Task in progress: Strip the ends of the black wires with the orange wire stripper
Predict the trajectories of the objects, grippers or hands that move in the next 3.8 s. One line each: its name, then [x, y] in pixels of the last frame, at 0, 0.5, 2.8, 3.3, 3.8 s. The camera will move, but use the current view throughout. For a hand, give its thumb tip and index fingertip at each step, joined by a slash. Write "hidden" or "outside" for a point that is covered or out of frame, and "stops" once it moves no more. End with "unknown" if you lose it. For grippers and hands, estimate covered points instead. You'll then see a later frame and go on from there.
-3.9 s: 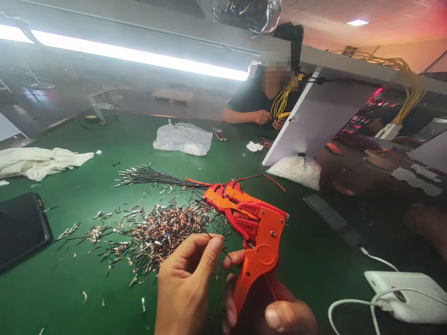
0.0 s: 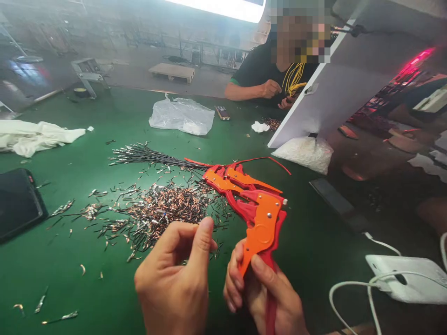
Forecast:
orange wire stripper: [263, 233] [292, 242] hidden [250, 266] hidden
short black wire: [226, 236] [232, 241] [194, 231] [199, 232] [199, 234]
left hand: [214, 224]/[212, 247] [240, 230]/[240, 247] [200, 211]/[197, 221] [202, 214]/[199, 229] [203, 214]/[201, 232]
right hand: [259, 255]/[243, 264] [286, 289]/[252, 251] unknown

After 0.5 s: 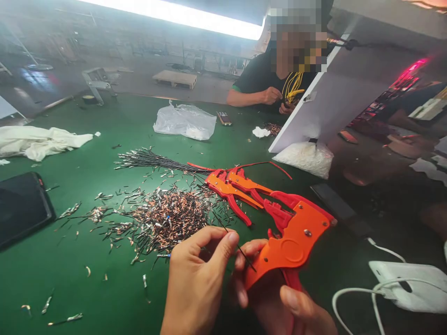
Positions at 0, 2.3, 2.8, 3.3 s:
orange wire stripper: [293, 246] hidden [253, 269] hidden
short black wire: [235, 244] [199, 233] [203, 235] [204, 236]
left hand: [243, 233]/[243, 249] [205, 214]/[201, 224] [207, 217]/[203, 232] [207, 217]/[205, 235]

